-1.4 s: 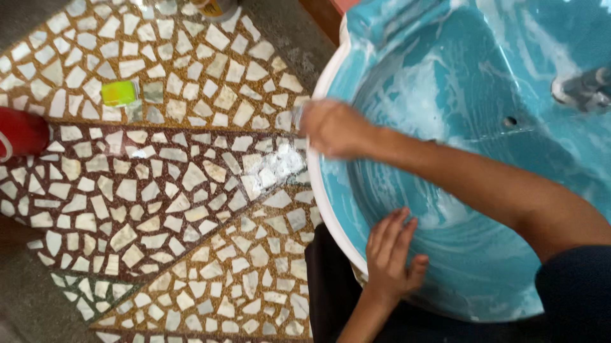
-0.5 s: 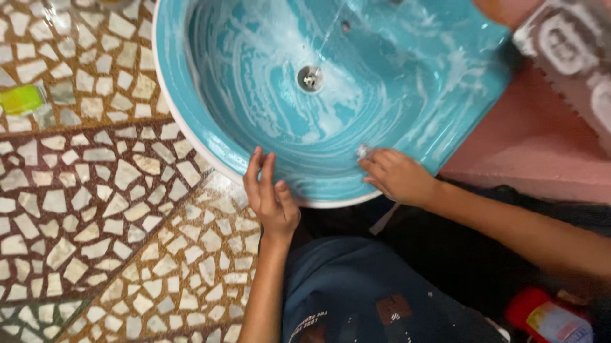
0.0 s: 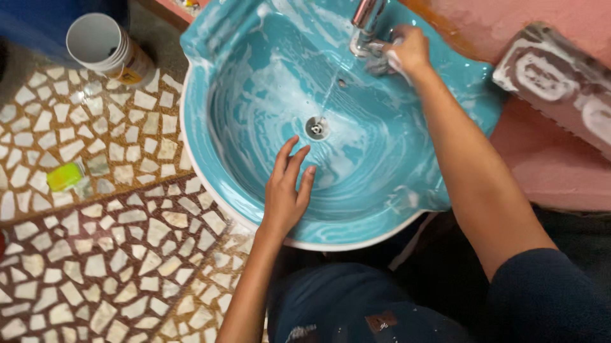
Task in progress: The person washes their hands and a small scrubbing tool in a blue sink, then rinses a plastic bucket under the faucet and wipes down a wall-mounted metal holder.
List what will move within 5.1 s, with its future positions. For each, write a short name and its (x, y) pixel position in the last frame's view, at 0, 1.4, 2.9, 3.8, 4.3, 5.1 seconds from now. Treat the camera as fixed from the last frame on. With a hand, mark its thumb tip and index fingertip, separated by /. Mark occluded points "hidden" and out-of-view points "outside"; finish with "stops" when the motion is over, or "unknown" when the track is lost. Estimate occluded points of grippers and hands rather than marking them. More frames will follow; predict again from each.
steel wool scrubber: (379, 59) hidden (346, 55) (336, 72) (333, 66) (326, 56)
left hand: (311, 167)/(307, 148) (345, 51)/(363, 50) (344, 41)/(356, 46) (338, 59)/(355, 64) (332, 38)/(362, 45) (315, 29)/(346, 22)
right hand: (382, 49)/(391, 36) (330, 51)/(343, 33) (337, 52)/(350, 40) (342, 26)/(364, 12) (322, 65)/(330, 34) (309, 74)/(310, 50)

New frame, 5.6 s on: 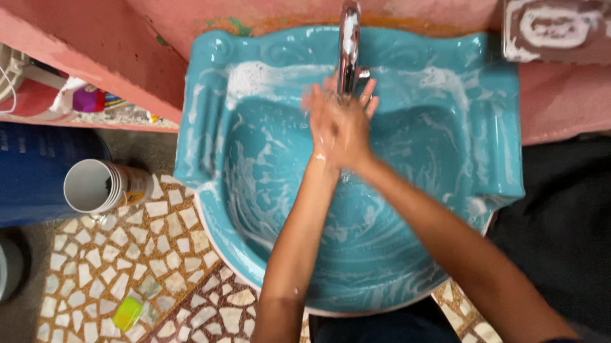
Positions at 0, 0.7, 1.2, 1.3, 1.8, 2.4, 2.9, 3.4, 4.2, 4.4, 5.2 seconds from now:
steel wool scrubber: hidden hidden (349, 113) (355, 120) (326, 90) (343, 101) (335, 112) (319, 128) (334, 104) (326, 135) (363, 108)
left hand: (312, 88)/(345, 65) (330, 92)/(334, 75) (327, 83)/(337, 85) (344, 91)/(345, 82) (332, 132)/(313, 110) (334, 84)/(341, 80) (329, 91)/(332, 111) (290, 119)/(312, 111) (309, 79)/(329, 93) (318, 112)/(321, 119) (368, 91)/(366, 90)
right hand: (316, 82)/(345, 61) (335, 123)/(326, 98) (364, 121)/(353, 109) (363, 95)/(353, 83) (327, 62)/(322, 64) (334, 151)/(325, 129) (384, 163)/(374, 148) (315, 60)/(306, 74) (396, 193)/(387, 182) (368, 165)/(357, 158) (341, 111)/(340, 101)

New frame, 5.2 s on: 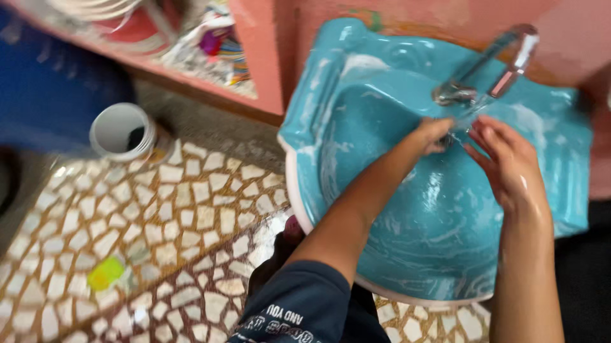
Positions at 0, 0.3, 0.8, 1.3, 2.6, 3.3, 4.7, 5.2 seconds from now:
steel wool scrubber: (445, 139) (445, 131) (305, 115) (338, 70) hidden (240, 164) (250, 88) (250, 88)
left hand: (458, 126)/(452, 125) (450, 130)/(451, 125) (324, 133)/(312, 117) (356, 84)/(348, 73) (389, 182)/(390, 174) (230, 148)/(244, 152) (249, 180)/(242, 190) (206, 298)/(204, 299)
right hand: (490, 130)/(481, 122) (469, 222)/(468, 211) (425, 209)/(421, 200) (406, 229)/(400, 220) (440, 279)/(435, 267) (446, 284)/(443, 271) (413, 268)/(410, 261) (337, 232)/(334, 225)

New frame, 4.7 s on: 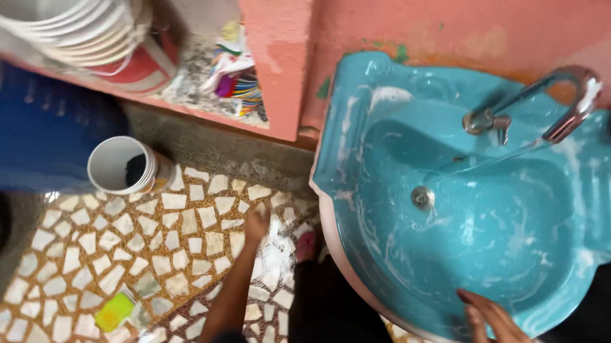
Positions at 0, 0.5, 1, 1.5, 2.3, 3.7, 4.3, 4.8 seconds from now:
white Asian Paints bucket with colorful label: hidden hidden hidden outside (74, 39) outside outside outside
left hand: (270, 205)/(263, 215) (241, 335)/(237, 335) (171, 308)/(174, 307) (79, 174)/(77, 165) (56, 91)/(61, 87) (132, 188)/(139, 172) (387, 228)/(397, 217) (491, 155)/(491, 160)
right hand: (475, 301)/(467, 291) (394, 272)/(390, 264) (217, 258)/(216, 248) (147, 193)/(151, 182) (100, 28)/(108, 8) outside outside outside

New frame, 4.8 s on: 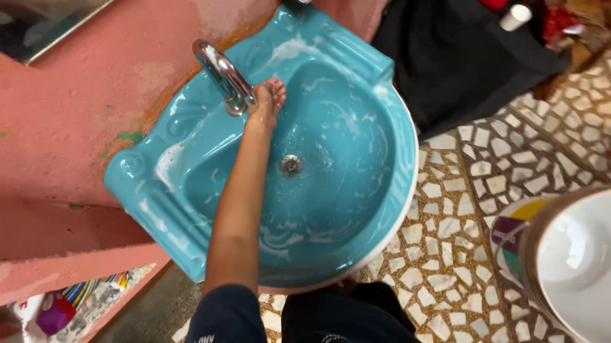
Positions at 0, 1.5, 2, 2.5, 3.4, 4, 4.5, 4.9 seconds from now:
white Asian Paints bucket with colorful label: (563, 262) (278, 149) (277, 120) (298, 110) (302, 140) (357, 62) outside outside
left hand: (270, 78)/(275, 79) (279, 222)/(275, 215) (272, 224)/(272, 219) (256, 213)/(254, 205) (315, 170)/(295, 142) (362, 79)/(334, 51) outside outside
right hand: (588, 285)/(605, 258) (317, 128)/(317, 130) (323, 109)/(321, 113) (345, 110)/(349, 116) (342, 104)/(339, 111) (332, 26)/(322, 39) outside outside

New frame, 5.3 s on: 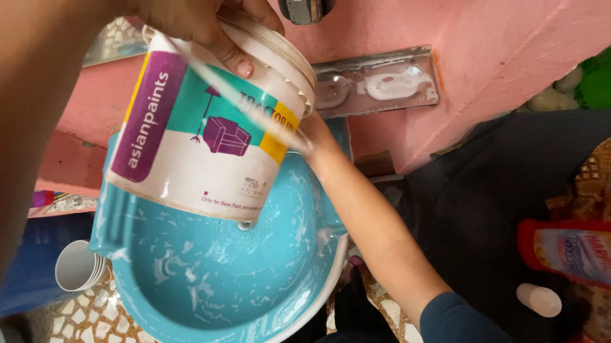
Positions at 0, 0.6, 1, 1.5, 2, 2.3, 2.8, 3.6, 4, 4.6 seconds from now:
white Asian Paints bucket with colorful label: (212, 119) (190, 146) (197, 235) (184, 254) (210, 241) (249, 240) (373, 273) (389, 245) (360, 151) (394, 264)
left hand: (246, 73)/(270, 35) (181, 177)/(162, 149) (199, 274)/(184, 247) (191, 296)/(178, 271) (219, 275)/(209, 249) (237, 303)/(242, 267) (332, 131)/(316, 89) (291, 118)/(283, 89) (349, 79)/(354, 50) (284, 103)/(284, 68)
right hand: (254, 79)/(253, 79) (289, 114)/(285, 89) (342, 77)/(383, 55) (301, 115)/(300, 91) (284, 221)/(279, 173) (299, 287)/(295, 261) (327, 253)/(346, 209) (374, 207)/(396, 173) (346, 115)/(369, 77) (402, 313)/(436, 297)

